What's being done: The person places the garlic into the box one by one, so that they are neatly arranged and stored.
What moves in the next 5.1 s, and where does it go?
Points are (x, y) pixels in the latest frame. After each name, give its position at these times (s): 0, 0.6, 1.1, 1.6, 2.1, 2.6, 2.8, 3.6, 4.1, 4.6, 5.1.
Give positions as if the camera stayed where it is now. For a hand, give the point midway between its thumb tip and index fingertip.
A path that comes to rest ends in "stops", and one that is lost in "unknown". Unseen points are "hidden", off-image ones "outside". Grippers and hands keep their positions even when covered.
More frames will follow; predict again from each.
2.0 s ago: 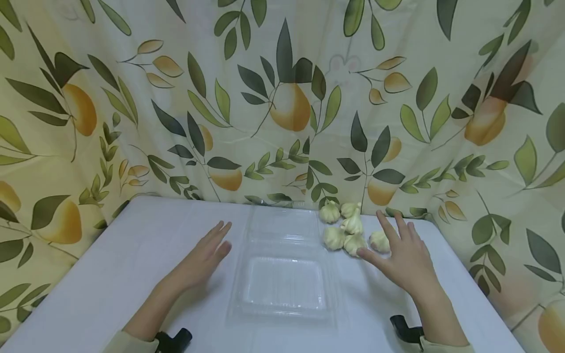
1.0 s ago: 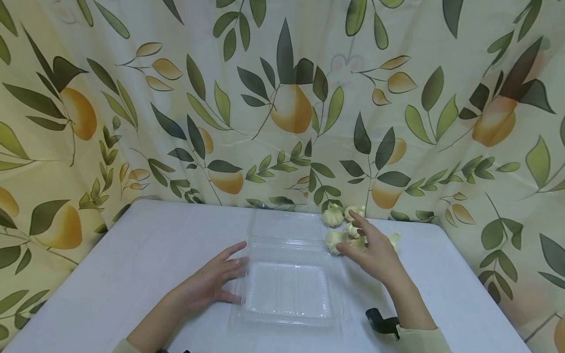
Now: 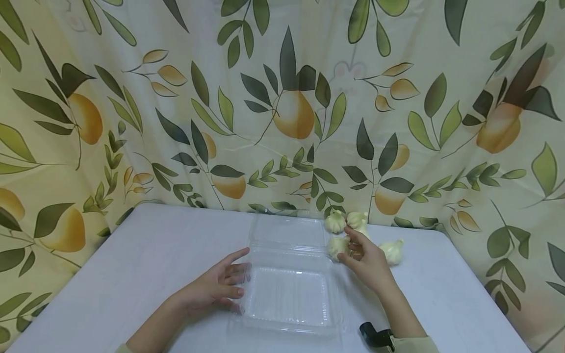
white garlic bulb: (338, 249) (336, 254) (337, 256) (338, 257) (344, 249) (340, 245) (337, 245) (319, 252) (307, 259) (297, 267) (290, 274)
right hand: (351, 240) (351, 251) (348, 255) (346, 253) (352, 245) (349, 240) (346, 241) (327, 249) (317, 257) (306, 266) (296, 274)

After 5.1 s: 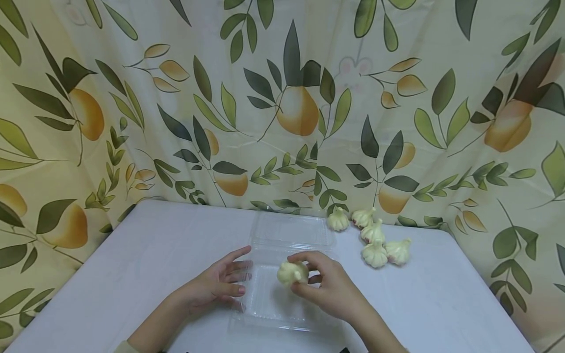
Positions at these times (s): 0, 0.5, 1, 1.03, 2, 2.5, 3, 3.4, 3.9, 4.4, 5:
white garlic bulb: (292, 274) (285, 281) (276, 293) (276, 293) (267, 303) stops
right hand: (299, 273) (292, 281) (282, 292) (282, 293) (275, 299) (278, 294) (300, 269) (326, 251) (351, 241) (367, 236) (379, 233)

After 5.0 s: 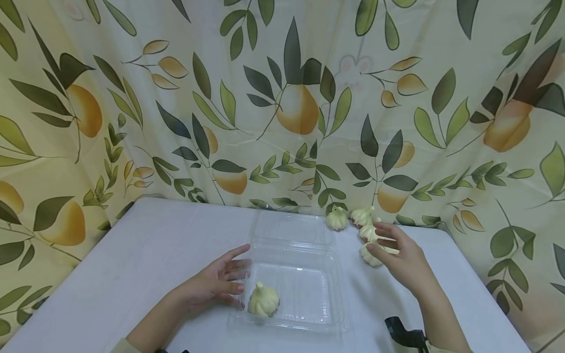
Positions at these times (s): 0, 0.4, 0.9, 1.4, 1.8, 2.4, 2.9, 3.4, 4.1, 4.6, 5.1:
white garlic bulb: (371, 255) (371, 255) (371, 255) (371, 255) (371, 255) (365, 256) (360, 259) (360, 260) (358, 255) (358, 250) (355, 245)
right hand: (378, 232) (383, 233) (388, 234) (390, 238) (387, 241) (377, 250) (370, 254) (369, 255) (366, 248) (367, 245) (365, 243)

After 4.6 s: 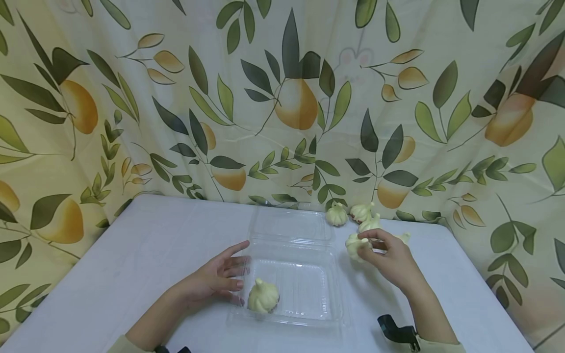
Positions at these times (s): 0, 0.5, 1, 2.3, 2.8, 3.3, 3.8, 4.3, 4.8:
white garlic bulb: (358, 247) (355, 243) (346, 245) (326, 256) (319, 261) (310, 268) (303, 275) (299, 285) (295, 292)
right hand: (367, 242) (364, 240) (356, 243) (336, 255) (329, 261) (319, 268) (312, 276) (307, 283) (304, 290)

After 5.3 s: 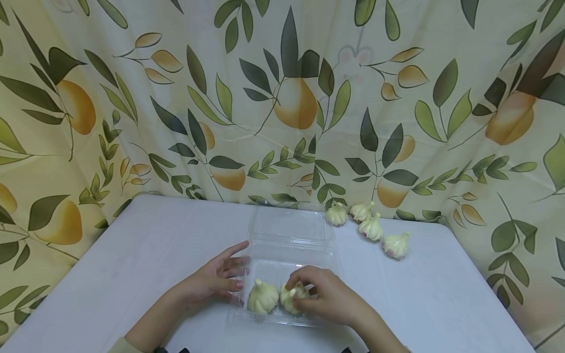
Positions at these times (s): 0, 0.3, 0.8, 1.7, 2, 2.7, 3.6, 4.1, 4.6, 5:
right hand: (300, 296) (298, 300) (296, 300) (323, 268) (336, 257) (360, 241) (383, 232) (401, 227) (417, 226) (418, 232)

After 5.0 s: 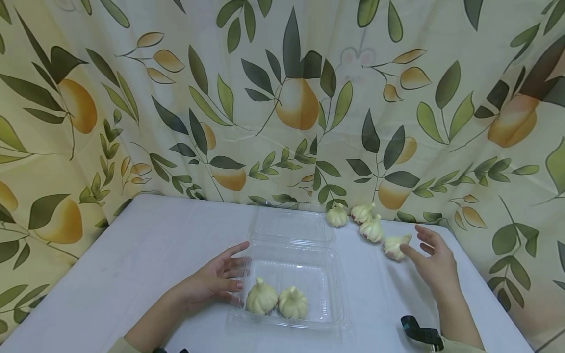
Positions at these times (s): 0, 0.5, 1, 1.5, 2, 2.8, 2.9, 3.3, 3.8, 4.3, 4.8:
white garlic bulb: (395, 248) (395, 248) (389, 249) (381, 256) (377, 257) (370, 251) (369, 250) (364, 249) (357, 248) (350, 250) (344, 253)
right hand: (419, 234) (413, 239) (407, 243) (393, 249) (387, 252) (380, 245) (379, 244) (374, 242) (367, 242) (361, 246) (354, 250)

